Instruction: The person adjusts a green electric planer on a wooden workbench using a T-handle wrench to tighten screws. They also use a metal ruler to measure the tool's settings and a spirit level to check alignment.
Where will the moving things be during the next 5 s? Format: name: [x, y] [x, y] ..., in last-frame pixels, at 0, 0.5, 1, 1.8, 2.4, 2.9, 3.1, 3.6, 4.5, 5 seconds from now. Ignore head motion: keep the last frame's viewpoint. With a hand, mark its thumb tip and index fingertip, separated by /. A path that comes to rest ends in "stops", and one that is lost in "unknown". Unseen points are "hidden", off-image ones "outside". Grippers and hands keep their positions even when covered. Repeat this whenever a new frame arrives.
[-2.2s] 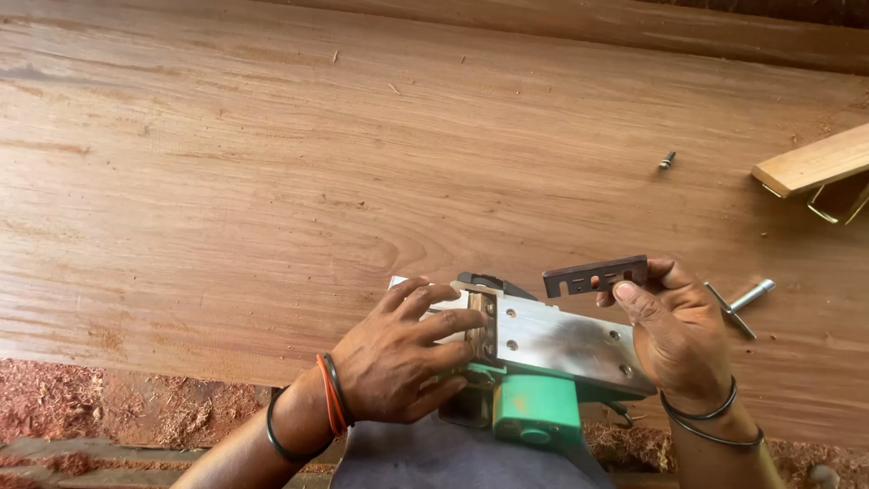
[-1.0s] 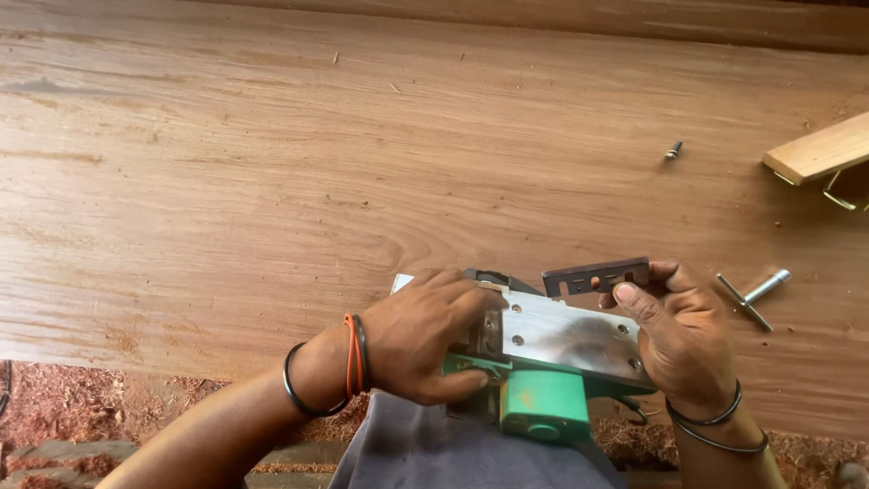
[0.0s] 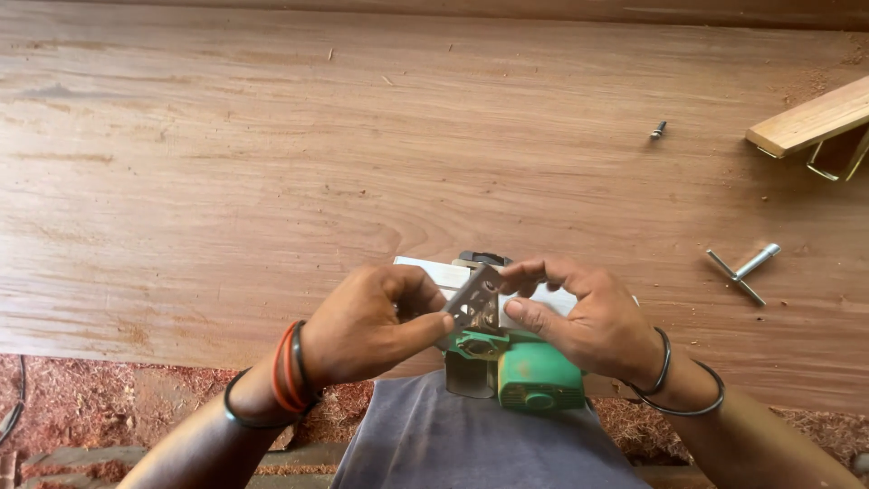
slotted metal planer blade: [468, 302] [443, 330] [447, 333] [442, 320] [444, 319] [450, 332] [450, 329] [422, 294] [423, 295] [442, 307]
left hand: [445, 323]/[435, 321] [425, 351]/[413, 355] [427, 356]/[418, 356] [426, 345]/[416, 343] [423, 344]/[420, 343] [434, 358]/[424, 356] [434, 352]/[420, 350] [406, 321]/[401, 322] [409, 322]/[403, 320] [425, 334]/[418, 333]
right hand: [513, 312]/[505, 288] [492, 335]/[505, 321] [491, 335]/[498, 324] [490, 337]/[494, 312] [492, 338]/[494, 320] [488, 333]/[491, 321] [491, 334]/[493, 320] [492, 369]/[486, 304] [498, 353]/[482, 298] [497, 341]/[484, 268]

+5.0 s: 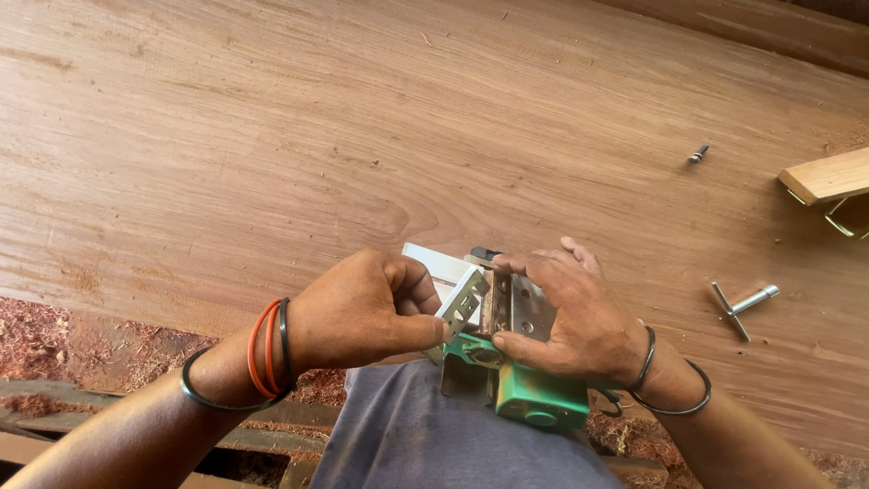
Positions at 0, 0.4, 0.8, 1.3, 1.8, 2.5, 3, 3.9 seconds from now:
slotted metal planer blade: [460, 306] [459, 303] [461, 304] [463, 313] [466, 353] [475, 352] [482, 339] hidden
left hand: [440, 332]/[428, 329] [438, 331]/[427, 327] [439, 332]/[428, 328] [441, 341]/[431, 335] [447, 373]/[429, 367] [460, 368]/[438, 368] [469, 358]/[439, 366] [467, 346]/[421, 333]
right hand: [504, 345]/[500, 266] [497, 347]/[497, 250] [500, 351]/[508, 239] [507, 346]/[502, 239] [502, 349]/[507, 240] [497, 351]/[511, 241] [498, 353]/[512, 245] [496, 350]/[499, 330]

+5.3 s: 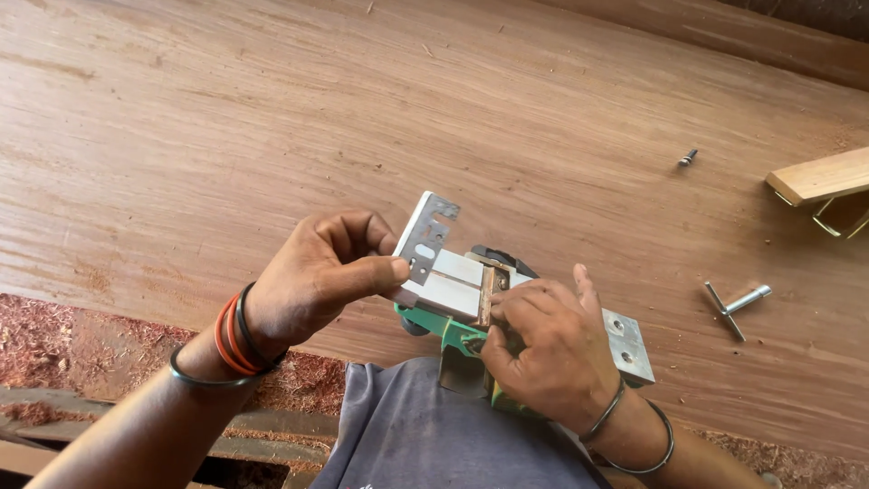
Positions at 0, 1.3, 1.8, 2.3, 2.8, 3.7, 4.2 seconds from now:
slotted metal planer blade: [424, 246] [461, 350] [432, 324] [425, 329] [446, 336] [440, 334] [401, 291]
left hand: [400, 267]/[399, 264] [433, 373]/[425, 367] [413, 351]/[404, 351] [406, 353]/[397, 356] [425, 356]/[415, 358] [419, 351]/[408, 352] [380, 318]/[369, 312]
right hand: [493, 332]/[504, 329] [507, 331]/[520, 294] [490, 329]/[490, 302] [489, 329]/[489, 311] [489, 330]/[484, 306] [514, 331]/[518, 317] [719, 303]/[732, 292]

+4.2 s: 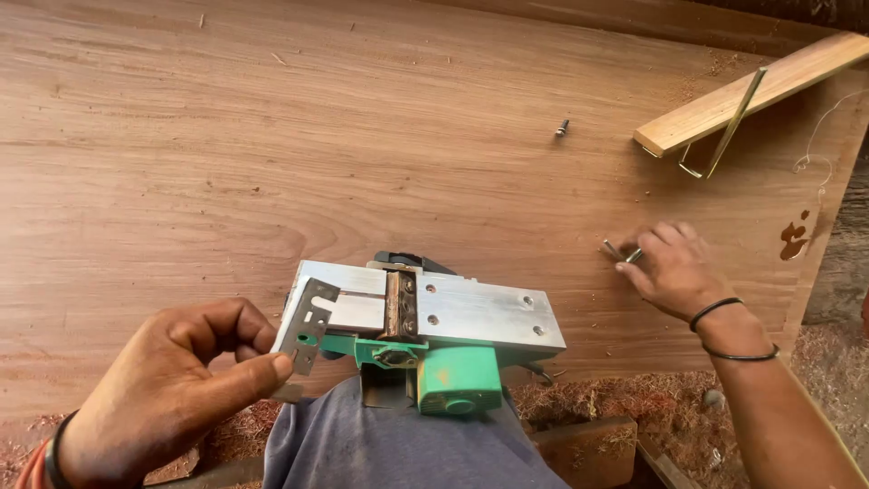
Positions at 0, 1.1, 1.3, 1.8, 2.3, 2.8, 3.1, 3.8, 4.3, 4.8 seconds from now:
slotted metal planer blade: [304, 330] [313, 357] [312, 357] [315, 356] [318, 351] [372, 321] [367, 342] [388, 337] [396, 335] [405, 327]
metal T-handle wrench: [630, 258] [409, 284] [408, 288] [419, 293] [421, 300] [422, 299] [418, 305] [440, 321] [443, 329] [478, 333]
left hand: [284, 367]/[273, 361] [295, 388]/[289, 386] [294, 385]/[290, 385] [295, 385]/[293, 382] [299, 379]/[298, 374] [354, 359]/[345, 349] [354, 370]/[342, 369] [394, 322]/[374, 335] [406, 325]/[390, 335] [409, 321]/[389, 331]
right hand: [626, 261]/[636, 249] [440, 272]/[438, 260] [440, 277]/[440, 267] [457, 289]/[455, 273] [462, 298]/[466, 283] [453, 294]/[460, 279] [452, 302]/[458, 285] [461, 325]/[471, 308] [459, 333]/[471, 316] [488, 336]/[496, 318]

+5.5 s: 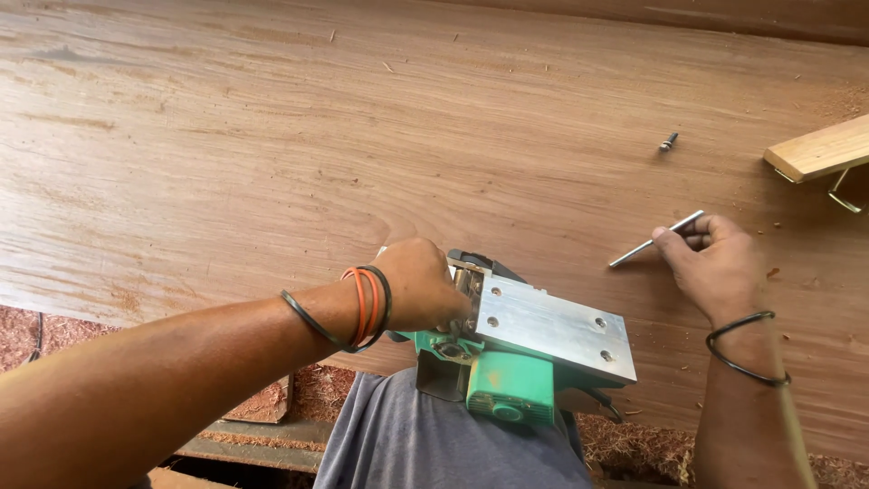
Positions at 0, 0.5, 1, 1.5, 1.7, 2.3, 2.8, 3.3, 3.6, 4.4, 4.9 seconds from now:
green electric planer: [498, 337] [498, 337] [496, 349] [496, 355] [497, 357] [499, 357] stops
left hand: [469, 314]/[435, 315] [459, 304]/[429, 302] [457, 320]/[434, 306] [457, 325]/[439, 326] [466, 327]/[429, 271] [443, 349]/[480, 256] [451, 347]/[477, 249] [449, 345]/[475, 246] [449, 348]/[476, 242] [451, 349]/[476, 249] [452, 356]/[481, 252]
right hand: [656, 233]/[674, 236] [568, 284]/[599, 261] [482, 378]/[480, 330] [481, 380]/[468, 337] [482, 380]/[471, 343] [485, 379]/[470, 342] [483, 375]/[467, 337] [474, 357]/[466, 335] [477, 355]/[478, 321] [481, 357]/[483, 320] [486, 352]/[484, 310]

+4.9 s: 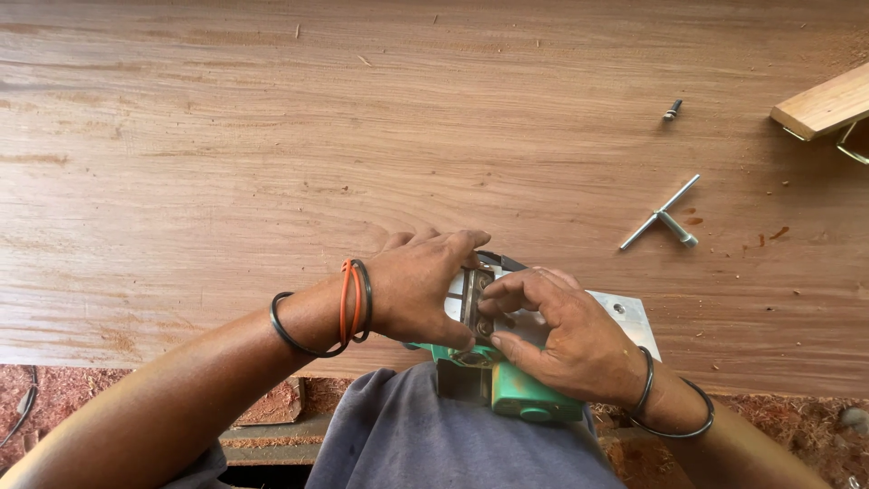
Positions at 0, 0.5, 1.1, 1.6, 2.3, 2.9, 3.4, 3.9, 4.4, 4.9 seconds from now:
left hand: [461, 348]/[480, 235] [464, 353]/[482, 238] [466, 353]/[482, 248] [467, 350]/[483, 236] [471, 339]/[483, 235] [469, 353]/[465, 262] [466, 348]/[470, 266] [472, 353]/[480, 271] [470, 348]/[470, 269] [469, 352]/[467, 264]
right hand: [495, 341]/[488, 297] [489, 338]/[487, 288] [496, 340]/[489, 282] [494, 358]/[493, 316] [489, 343]/[487, 324] [490, 347]/[486, 326] [488, 346]/[484, 324] [489, 342]/[505, 319] [496, 342]/[499, 316] [492, 349]/[495, 308]

